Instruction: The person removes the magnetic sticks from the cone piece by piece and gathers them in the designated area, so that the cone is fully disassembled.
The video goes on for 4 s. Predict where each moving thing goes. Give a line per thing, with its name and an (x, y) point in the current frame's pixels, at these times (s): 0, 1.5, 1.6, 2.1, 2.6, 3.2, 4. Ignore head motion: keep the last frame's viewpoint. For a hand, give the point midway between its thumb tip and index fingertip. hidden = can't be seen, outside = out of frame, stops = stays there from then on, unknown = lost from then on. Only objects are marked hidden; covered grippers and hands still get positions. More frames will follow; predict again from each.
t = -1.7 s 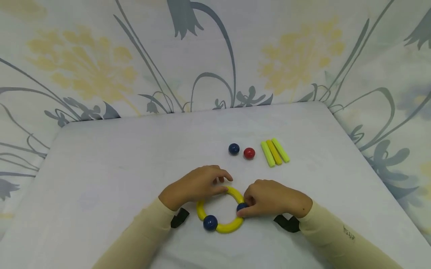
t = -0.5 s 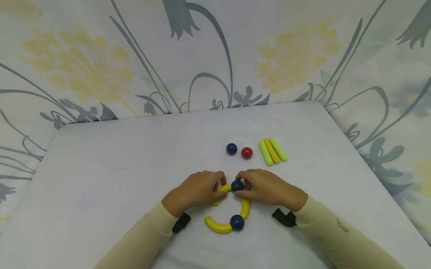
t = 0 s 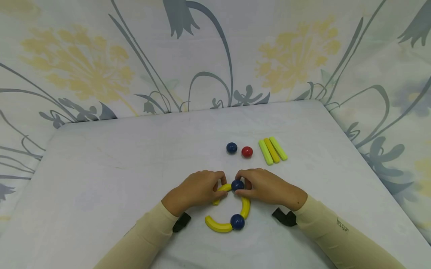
curved yellow magnetic stick: (221, 190) (176, 165) stops
curved yellow magnetic stick: (217, 226) (218, 226) (218, 226) (218, 227) (221, 228) (228, 234) (231, 237)
dark blue magnetic ball: (238, 186) (238, 185) (238, 186) (238, 185) (234, 184) (229, 187) (227, 188)
dark blue magnetic ball: (237, 222) (238, 221) (238, 221) (238, 221) (240, 219) (244, 220) (247, 220)
left hand: (228, 191) (180, 163) (180, 163) (180, 161) (206, 160) (232, 188) (232, 190)
right hand: (237, 188) (238, 188) (239, 189) (249, 199) (246, 198) stops

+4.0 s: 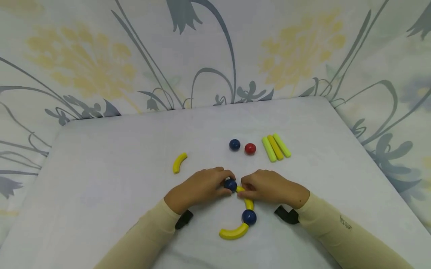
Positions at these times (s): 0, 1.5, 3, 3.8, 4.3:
curved yellow magnetic stick: (248, 197) (247, 198) (243, 195) (230, 187) (221, 181)
curved yellow magnetic stick: (234, 234) (236, 235) (236, 235) (254, 215) (255, 215)
dark blue magnetic ball: (230, 185) (231, 157) stops
dark blue magnetic ball: (249, 217) (250, 217) (249, 216) (246, 193) (246, 194)
left hand: (234, 187) (235, 158) (242, 193) (237, 188) (227, 182)
right hand: (246, 195) (247, 195) (256, 215) (249, 194) (249, 197)

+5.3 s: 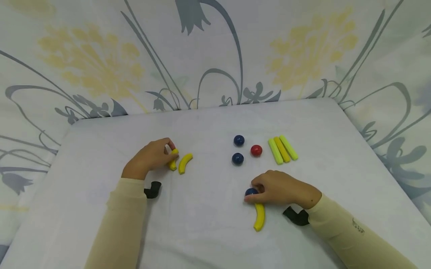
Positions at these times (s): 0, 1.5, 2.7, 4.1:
curved yellow magnetic stick: (261, 217) (258, 210) (242, 191) (171, 156)
dark blue magnetic ball: (252, 195) (252, 189) (248, 173) (251, 169)
left hand: (178, 154) (194, 144) (239, 195) (174, 157)
right hand: (256, 198) (256, 192) (249, 177) (252, 170)

